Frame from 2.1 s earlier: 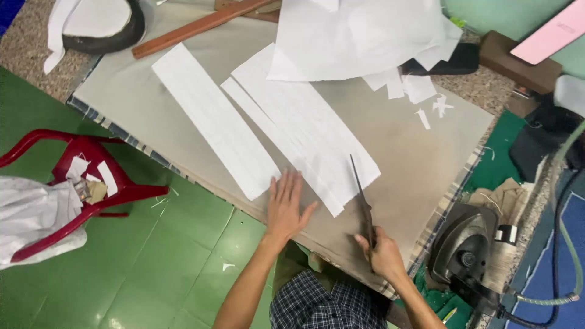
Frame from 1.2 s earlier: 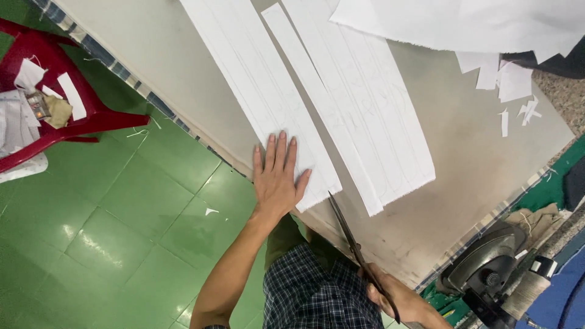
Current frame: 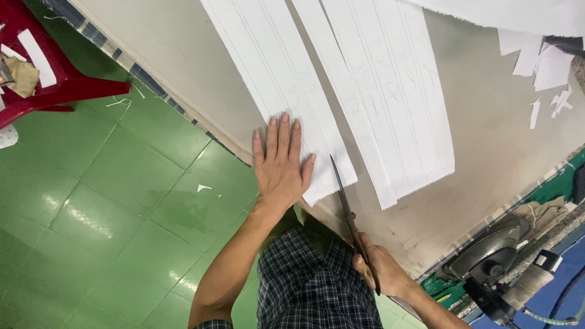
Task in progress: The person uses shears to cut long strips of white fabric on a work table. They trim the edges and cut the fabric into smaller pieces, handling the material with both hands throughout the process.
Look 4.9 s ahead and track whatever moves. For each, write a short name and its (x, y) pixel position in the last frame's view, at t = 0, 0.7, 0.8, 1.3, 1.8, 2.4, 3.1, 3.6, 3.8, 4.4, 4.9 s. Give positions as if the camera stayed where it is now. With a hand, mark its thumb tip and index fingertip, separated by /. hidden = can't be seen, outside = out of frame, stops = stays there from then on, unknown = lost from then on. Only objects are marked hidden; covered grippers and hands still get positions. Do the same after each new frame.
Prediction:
large dark tailor's shears: (351, 218) (352, 221) (352, 221) (355, 220) (349, 204) (346, 195) (336, 170) (335, 165) (338, 166) (317, 131) (317, 121)
long white marked fabric piece: (282, 87) (282, 90) (282, 91) (284, 93) (276, 85) (272, 78) (257, 45) (252, 35) (244, 21) (233, 5) (238, 8)
left hand: (313, 154)/(298, 120) (320, 155)/(297, 119) (320, 155)/(297, 119) (320, 155)/(296, 120) (317, 155)/(297, 120) (317, 156)/(295, 120) (292, 115)/(276, 76) (291, 114)/(276, 76) (286, 103)/(265, 61) (274, 86)/(258, 42) (274, 86)/(254, 42)
right hand: (351, 257)/(351, 252) (354, 257)/(352, 251) (355, 257)/(354, 254) (359, 257)/(358, 255) (354, 242)/(349, 233) (348, 231)/(351, 235) (338, 209)/(335, 203) (336, 201)/(339, 205) (340, 202)/(338, 201) (320, 164)/(322, 173) (321, 155)/(321, 162)

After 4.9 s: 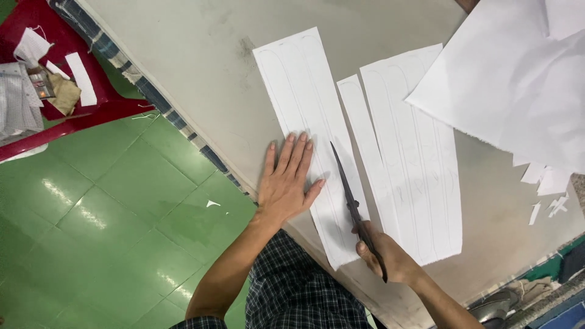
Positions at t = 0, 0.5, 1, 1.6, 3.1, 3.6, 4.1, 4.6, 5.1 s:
large dark tailor's shears: (353, 206) (346, 194) (345, 189) (336, 161) (330, 129) (353, 129) (379, 257) (348, 274) (341, 252)
long white marked fabric piece: (316, 142) (315, 138) (315, 138) (314, 135) (308, 133) (308, 155) (293, 123) (296, 127) (300, 130)
left hand: (324, 180)/(311, 140) (311, 129)/(305, 89) (310, 128)/(304, 90) (300, 102)/(297, 62) (301, 104)/(289, 56) (305, 109)/(288, 55) (326, 186)/(309, 143) (322, 224)/(308, 184) (317, 191)/(305, 157)
right hand: (356, 243)/(351, 239) (350, 232)/(344, 228) (346, 224)/(345, 227) (338, 197)/(334, 199) (333, 163)/(330, 169) (342, 159)/(348, 172) (373, 298)/(372, 284) (353, 317)/(341, 297) (344, 299)/(335, 271)

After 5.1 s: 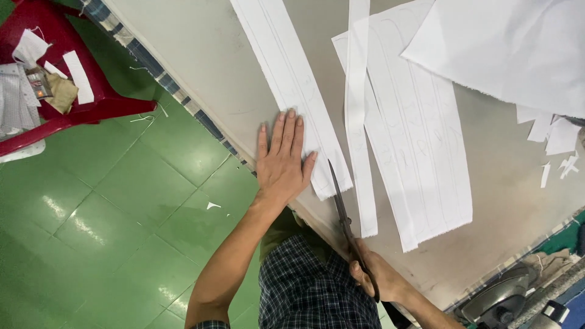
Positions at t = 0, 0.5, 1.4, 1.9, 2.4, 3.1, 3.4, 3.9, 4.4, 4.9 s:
large dark tailor's shears: (346, 222) (346, 221) (348, 213) (339, 194) (337, 184) (346, 219) (344, 211) (345, 210) (334, 181) (333, 173)
long white marked fabric piece: (294, 87) (296, 90) (294, 85) (291, 83) (289, 79) (304, 108) (300, 107) (301, 104) (296, 102) (297, 99)
left hand: (316, 151)/(301, 117) (315, 150)/(301, 116) (314, 149)/(301, 116) (314, 152)/(300, 117) (315, 154)/(296, 119) (306, 145)/(294, 110) stops
right hand: (351, 266)/(340, 245) (349, 258)/(343, 248) (352, 249)/(347, 246) (338, 230)/(338, 228) (341, 223)/(337, 222) (349, 257)/(343, 243) (345, 251)/(347, 226) (345, 245)/(349, 254) (333, 217)/(337, 223) (336, 207)/(333, 214)

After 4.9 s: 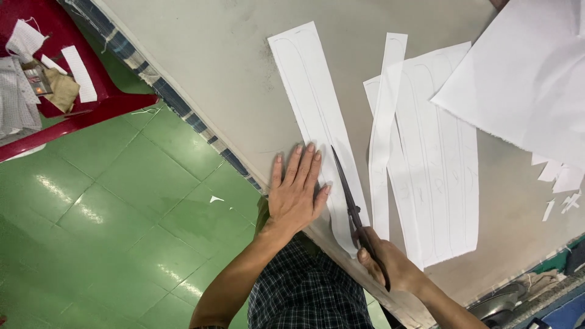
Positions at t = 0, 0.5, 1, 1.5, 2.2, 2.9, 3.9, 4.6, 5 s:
large dark tailor's shears: (354, 211) (349, 197) (347, 194) (342, 176) (340, 166) (329, 136) (326, 118) (416, 271) (414, 292)
long white marked fabric piece: (324, 142) (324, 140) (322, 134) (319, 130) (318, 125) (310, 122) (309, 143) (335, 163) (353, 167)
narrow white fabric strip: (379, 146) (379, 146) (379, 146) (379, 146) (379, 146) (379, 146) (379, 146) (379, 146) (371, 160)
narrow white fabric strip: hidden hidden hidden hidden hidden hidden (338, 148) (338, 148) (332, 122)
left hand: (330, 186)/(320, 151) (311, 123)/(300, 79) (310, 122)/(299, 79) (299, 92)/(295, 50) (299, 93)/(294, 50) (300, 91)/(286, 43) (305, 97)/(286, 46) (347, 178)/(369, 147) (358, 202)/(407, 189)
right hand: (358, 251)/(351, 248) (350, 236)/(352, 237) (348, 231)/(350, 237) (342, 215)/(347, 219) (338, 204)/(344, 212) (326, 174)/(332, 178) (324, 153)/(331, 162) (391, 296)/(403, 287) (391, 315)/(403, 305)

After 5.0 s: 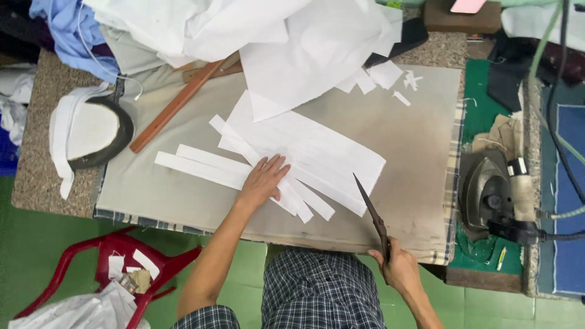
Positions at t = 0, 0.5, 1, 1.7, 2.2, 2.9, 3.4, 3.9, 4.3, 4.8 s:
large dark tailor's shears: (378, 223) (371, 224) (365, 220) (352, 217) (327, 218) (376, 208) (399, 249) (374, 251) (382, 259) (374, 254)
long white marked fabric piece: (229, 180) (229, 180) (218, 179) (190, 152) hidden hidden hidden hidden hidden hidden
narrow white fabric strip: (269, 169) (263, 169) (247, 167) (199, 150) hidden hidden hidden hidden hidden hidden
narrow white fabric strip: (239, 170) (242, 168) (233, 170) (205, 155) hidden hidden hidden hidden hidden hidden
narrow white fabric strip: (297, 176) (295, 170) (286, 178) (226, 157) (208, 158) (233, 176) (263, 192) (277, 198) (289, 202) (291, 204)
left hand: (278, 196)/(288, 165) (279, 194)/(290, 171) (272, 189)/(267, 187) (161, 139)/(155, 133) (203, 161)/(182, 147) (302, 209)/(282, 190) (335, 242)/(318, 231) (341, 245)/(346, 240) stops
right hand: (371, 253)/(386, 240) (357, 250)/(373, 243) (353, 246)/(368, 241) (339, 246)/(354, 238) (313, 246)/(327, 243) (382, 238)/(385, 234) (417, 274)/(411, 261) (393, 275)/(392, 278) (395, 281)/(391, 282) (388, 278)/(384, 275)

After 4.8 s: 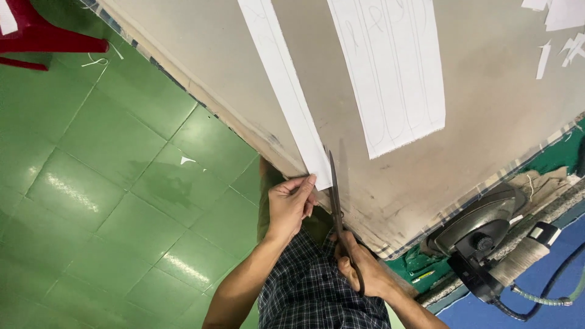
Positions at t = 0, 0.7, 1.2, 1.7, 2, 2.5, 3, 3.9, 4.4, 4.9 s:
large dark tailor's shears: (337, 215) (341, 217) (346, 216) (350, 215) (351, 215) (342, 197) (352, 221) (347, 211) (338, 194) (332, 175)
narrow white fabric strip: (285, 82) (286, 85) (287, 87) (289, 90) (288, 91) (286, 86) (292, 93) (290, 89) (288, 79) (279, 53)
left hand: (313, 179)/(317, 180) (313, 180)/(318, 179) (314, 180)/(319, 181) (314, 181)/(320, 183) (314, 180)/(319, 184) (316, 184)/(320, 187) (313, 155)/(307, 119) (310, 152)/(298, 115) (310, 152)/(298, 115) (294, 131)/(279, 92)
right hand: (339, 254)/(329, 240) (343, 254)/(334, 245) (348, 254)/(343, 245) (352, 252)/(351, 246) (353, 253)/(353, 249) (347, 241)/(341, 230) (357, 262)/(349, 249) (348, 250)/(344, 241) (334, 231)/(332, 216) (330, 214)/(332, 214)

